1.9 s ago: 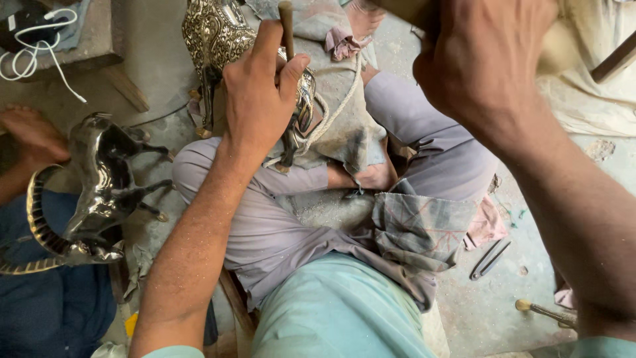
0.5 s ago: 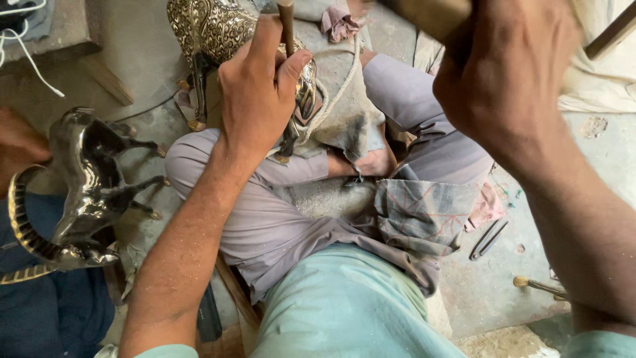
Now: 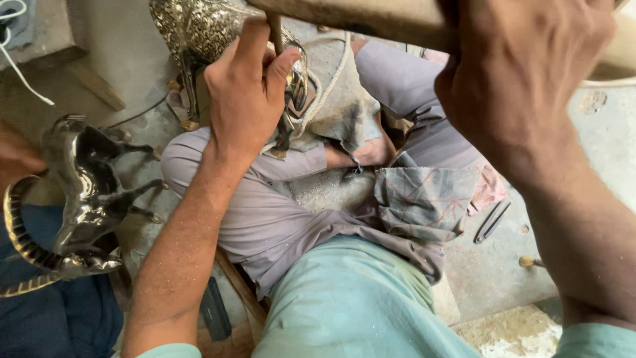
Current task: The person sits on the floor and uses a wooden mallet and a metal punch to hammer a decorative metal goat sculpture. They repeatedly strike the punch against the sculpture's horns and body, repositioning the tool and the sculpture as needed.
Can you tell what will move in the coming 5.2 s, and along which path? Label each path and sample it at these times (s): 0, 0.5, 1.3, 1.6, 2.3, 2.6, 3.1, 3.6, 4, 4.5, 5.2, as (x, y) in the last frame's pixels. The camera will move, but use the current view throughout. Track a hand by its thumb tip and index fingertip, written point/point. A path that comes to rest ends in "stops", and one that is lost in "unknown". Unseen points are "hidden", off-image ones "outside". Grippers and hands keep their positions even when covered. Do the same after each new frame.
wooden mallet: (447, 22) (455, 70) (446, 83) (446, 98) (423, 104) (402, 106) (409, 107) (414, 98) (401, 107) (395, 122) (384, 129)
metal punch: (277, 38) (278, 59) (281, 66) (277, 76) (277, 82) (278, 85) (276, 83) (276, 85) (277, 87) hidden hidden
left hand: (300, 51)/(271, 32) (299, 71)/(276, 30) (294, 87)/(281, 42) (288, 89)/(277, 59) (286, 92)/(278, 71) (286, 98)/(278, 71) (280, 97)/(274, 72) (283, 99)/(275, 79) (280, 102)/(272, 86) (279, 99)/(275, 85) (273, 86)/(274, 84)
right hand: (488, 31)/(464, 15) (484, 69)/(463, 65) (468, 101)/(450, 78) (469, 112)/(451, 86) (441, 117)/(430, 89) (431, 123)/(424, 88) (436, 125)/(432, 85) (443, 125)/(430, 89) (439, 131)/(430, 93) (402, 130)/(414, 110) (401, 142)/(418, 128)

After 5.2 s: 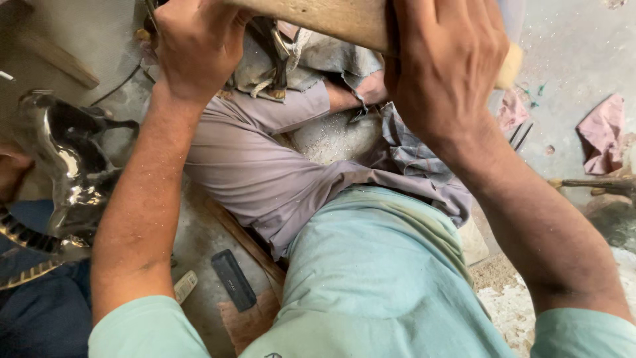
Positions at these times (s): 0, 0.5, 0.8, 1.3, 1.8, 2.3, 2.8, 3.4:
wooden mallet: (373, 22) (365, 25) (379, 23) (347, 25) (346, 31) (352, 35) (324, 38) (334, 40)
left hand: (238, 4)/outside (242, 1)/outside (246, 5)/outside (238, 17)/(239, 2) (229, 18)/(229, 2) (222, 18)/(226, 12) (221, 24)/(223, 12) (222, 26)/(223, 10)
right hand: (396, 40)/(412, 5) (394, 39)/(405, 3) (391, 35)/(405, 3) (382, 29)/outside (376, 31)/(385, 3) (382, 40)/(380, 12) (361, 48)/(366, 5) (365, 46)/(362, 8)

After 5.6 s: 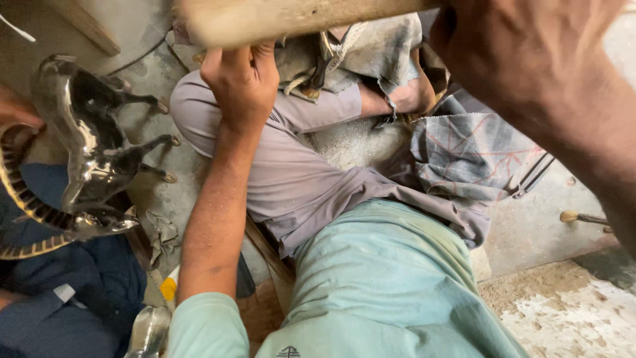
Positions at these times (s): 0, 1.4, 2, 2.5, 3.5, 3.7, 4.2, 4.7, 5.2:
wooden mallet: hidden (419, 3) (440, 10) (513, 1) (575, 25) (560, 40) (561, 24) (554, 34) (551, 12)
metal punch: hidden (252, 20) (261, 27) outside (139, 205) hidden hidden hidden hidden
metal punch: hidden hidden hidden hidden hidden hidden hidden (167, 177) outside
left hand: (272, 21)/(258, 22) (277, 25)/(254, 12) (284, 32)/(262, 20) outside (174, 199)/(157, 202) (255, 227)/(252, 226) (271, 226)/(269, 229) (161, 168)/(150, 167) outside

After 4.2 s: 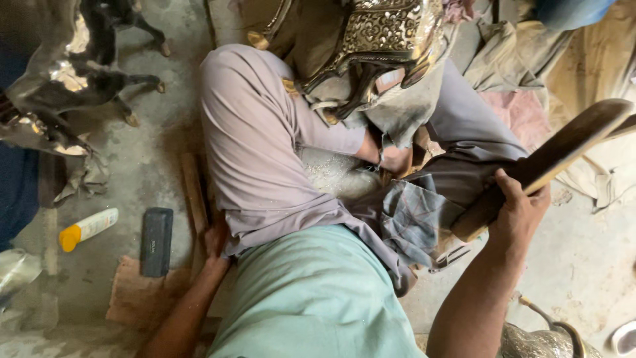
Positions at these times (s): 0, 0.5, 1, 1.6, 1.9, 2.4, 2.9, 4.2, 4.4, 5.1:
wooden mallet: (542, 167) (534, 171) (545, 157) (616, 11) (624, 21) (635, 4) outside outside outside outside
metal punch: hidden (178, 120) outside outside outside outside outside outside outside outside
left hand: (217, 210)/(214, 213) (179, 108)/(164, 100) outside (497, 3)/outside outside (499, 2)/outside outside outside outside (514, 11)/outside
right hand: (501, 173)/(518, 165) (495, 177)/(512, 171) (509, 168)/(536, 156) (603, 56)/(623, 29) (616, 66)/(629, 46) (630, 50)/outside outside outside outside outside

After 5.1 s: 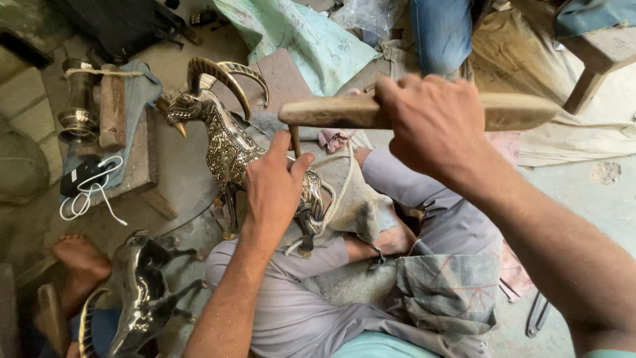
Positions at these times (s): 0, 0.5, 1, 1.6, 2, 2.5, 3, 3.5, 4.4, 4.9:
wooden mallet: (417, 111) (387, 103) (413, 114) (405, 119) (393, 121) (402, 127) (378, 122) (418, 126) (366, 132) (417, 138)
metal punch: (296, 145) (293, 149) (292, 153) (291, 157) (290, 162) (289, 169) (286, 168) (289, 175) (287, 178) (289, 186)
left hand: (311, 154)/(291, 140) (308, 156)/(288, 148) (306, 160)/(288, 149) (307, 162)/(289, 158) (307, 167)/(290, 160) (303, 169)/(287, 167) (304, 172)/(288, 171) (304, 175)/(288, 177) (304, 180)/(287, 177) (305, 184)/(288, 179)
right hand: (405, 113)/(395, 95) (402, 113)/(392, 93) (398, 113)/(391, 93) (397, 117)/(392, 97) (398, 121)/(392, 101) (397, 122)/(389, 107) (386, 125)/(387, 113) (385, 130)/(386, 118) (394, 142)/(384, 121) (395, 141)/(385, 122)

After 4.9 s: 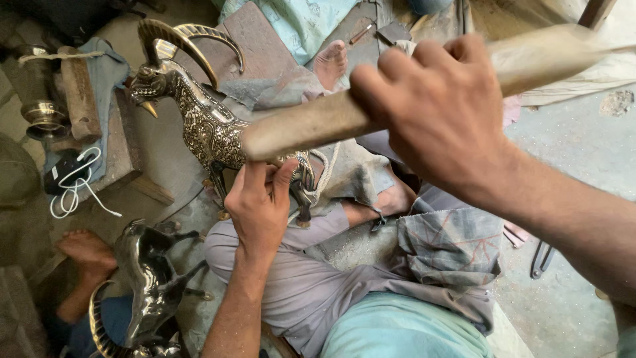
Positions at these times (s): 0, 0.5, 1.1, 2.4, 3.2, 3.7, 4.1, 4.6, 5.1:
wooden mallet: (417, 95) (405, 109) (431, 83) (406, 93) (440, 114) (425, 125) (429, 153) (430, 160) (419, 155)
metal punch: (275, 165) (275, 171) (297, 134) (303, 139) (325, 145) (320, 147) (315, 157) (307, 150) (327, 158)
left hand: (293, 161)/(274, 157) (298, 163)/(281, 160) (313, 140)/(291, 125) (319, 151)/(298, 139) (330, 161)/(322, 140) (325, 160)/(314, 138) (325, 160)/(313, 143) (320, 157)/(304, 142) (319, 168)/(322, 154)
right hand: (391, 101)/(375, 79) (402, 108)/(393, 92) (452, 91)/(441, 65) (433, 123)/(429, 98) (422, 166)/(434, 138) (427, 165)/(441, 135) (433, 165)/(432, 128) (436, 173)/(429, 142) (419, 176)/(439, 148)

